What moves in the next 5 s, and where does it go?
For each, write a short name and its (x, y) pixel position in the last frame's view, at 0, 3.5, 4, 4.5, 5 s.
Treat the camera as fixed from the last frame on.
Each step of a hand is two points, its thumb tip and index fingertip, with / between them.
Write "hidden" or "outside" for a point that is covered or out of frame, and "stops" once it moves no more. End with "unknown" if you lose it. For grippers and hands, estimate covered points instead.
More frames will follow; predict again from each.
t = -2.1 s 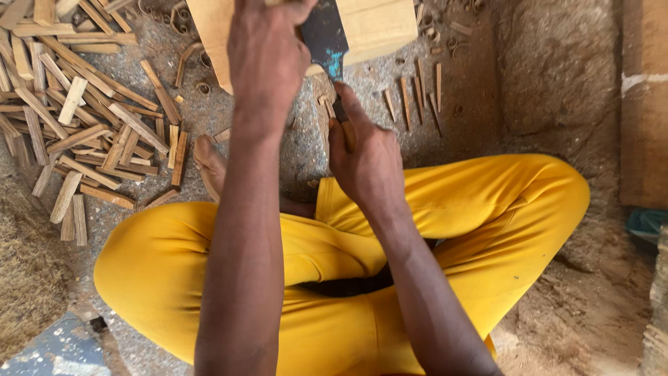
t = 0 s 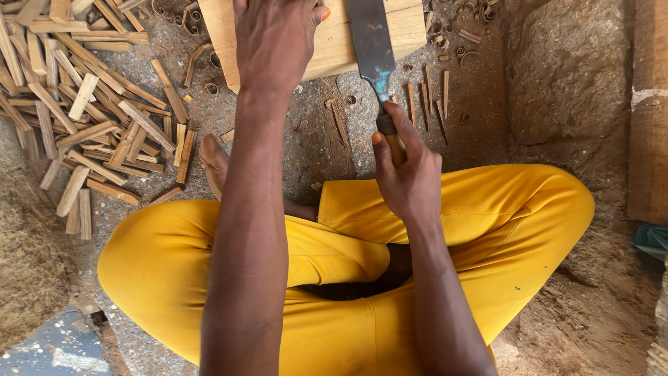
wide chisel with wooden handle: (381, 86) (363, 104) (350, 106) (350, 104) (355, 102)
right hand: (377, 131)/(387, 103) (362, 160)/(373, 123) (353, 163)/(360, 126) (352, 160)/(360, 124) (360, 154)/(364, 123)

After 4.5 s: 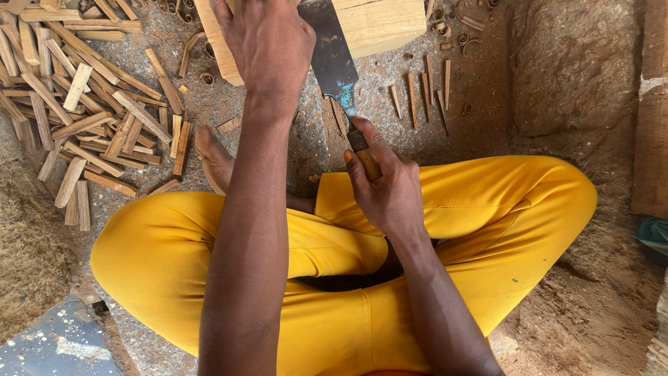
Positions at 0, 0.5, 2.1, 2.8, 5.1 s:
left hand: (290, 15)/outside (291, 13)/outside (290, 18)/outside (296, 42)/outside unknown

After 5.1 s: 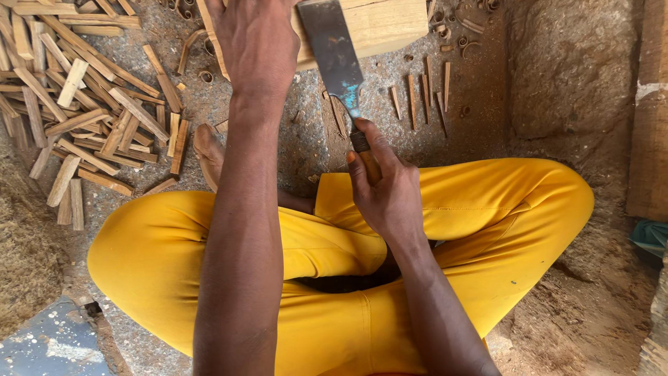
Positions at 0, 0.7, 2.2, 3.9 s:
wide chisel with wooden handle: (351, 98) (343, 97) (319, 72) (368, 87)
right hand: (351, 155)/(359, 119) (346, 155)/(352, 118) (317, 80)/(321, 40) (367, 142)/(376, 110)

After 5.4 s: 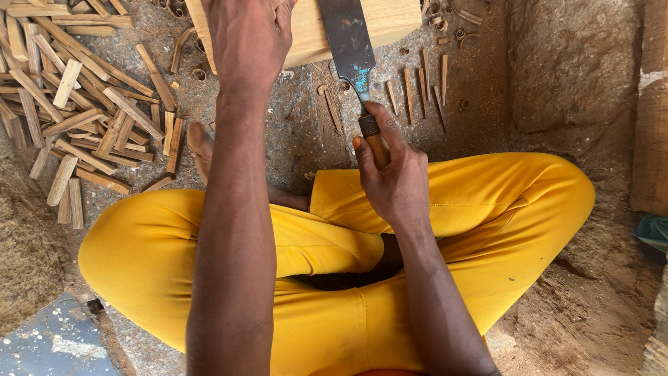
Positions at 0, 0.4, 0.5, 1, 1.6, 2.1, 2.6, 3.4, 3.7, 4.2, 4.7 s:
wide chisel with wooden handle: (360, 82) (348, 92) (344, 91) (341, 88) (324, 40) (349, 43) (366, 93) (351, 93) (339, 75) (356, 93) (352, 100)
thin tapered wooden peg: hidden hidden hidden hidden hidden hidden hidden outside (412, 32) (406, 134) (406, 134)
left hand: (287, 5)/outside (272, 12)/outside (284, 17)/(272, 4) (278, 14)/(277, 17) (299, 32)/(306, 12) (288, 2)/outside outside outside (428, 45)/(412, 12) outside (34, 2)/(29, 3)
right hand: (357, 140)/(368, 105) (351, 151)/(358, 115) (349, 152)/(354, 116) (346, 148)/(349, 110) (326, 103)/(338, 64) (342, 98)/(354, 63) (364, 147)/(376, 118) (347, 157)/(359, 110) (347, 164)/(359, 124) (345, 162)/(362, 111) (339, 164)/(358, 109)

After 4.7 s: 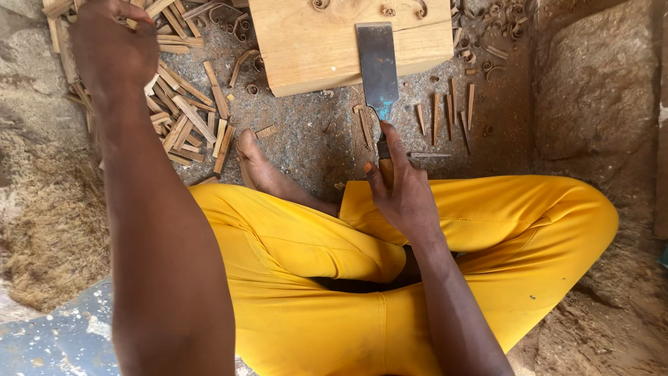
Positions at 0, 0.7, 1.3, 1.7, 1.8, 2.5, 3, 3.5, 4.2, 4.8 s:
wide chisel with wooden handle: (383, 110) (380, 106) (382, 103) (384, 101) (386, 100) (387, 95) (385, 47) (353, 63) (465, 58) (399, 79)
short split wooden stick: hidden hidden hidden (304, 7) (304, 6) (302, 0) hidden hidden hidden (342, 16)
left hand: (144, 23)/(141, 24) (166, 23)/(149, 29) outside (300, 43)/(273, 23) (297, 29)/(270, 7) (319, 1)/(308, 6) outside outside (323, 0)/(308, 1) (348, 46)/(323, 10)
right hand: (368, 166)/(388, 118) (366, 162)/(385, 117) (368, 162)/(390, 115) (369, 160)/(390, 111) (370, 160)/(392, 110) (375, 150)/(387, 111) (393, 111)/(398, 65) (366, 114)/(368, 83) (450, 112)/(466, 78) (397, 128)/(409, 95)

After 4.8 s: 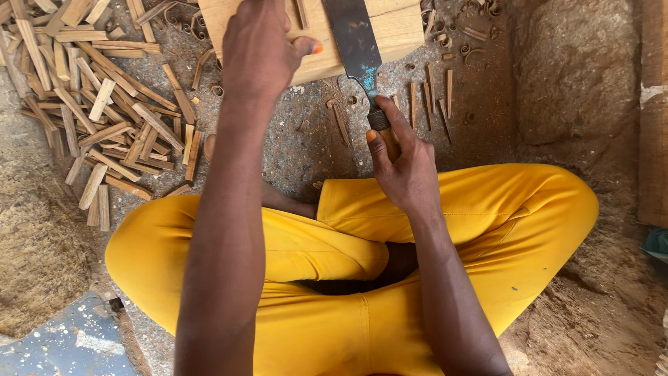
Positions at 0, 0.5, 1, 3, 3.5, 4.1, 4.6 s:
wide chisel with wooden handle: (368, 81) (368, 81) (367, 80) (369, 78) (368, 80) (342, 125) (332, 124)
left hand: (313, 46)/(282, 9) (282, 29)/(295, 8) outside (289, 28)/(267, 27) (294, 32)/(283, 16) (275, 54)/(291, 1) (276, 51)/(287, 6)
right hand: (371, 134)/(380, 98) (371, 133)/(380, 97) (368, 134)/(379, 96) (371, 133)/(381, 94) (368, 133)/(380, 95) (349, 181)/(356, 142) (336, 180)/(345, 139)

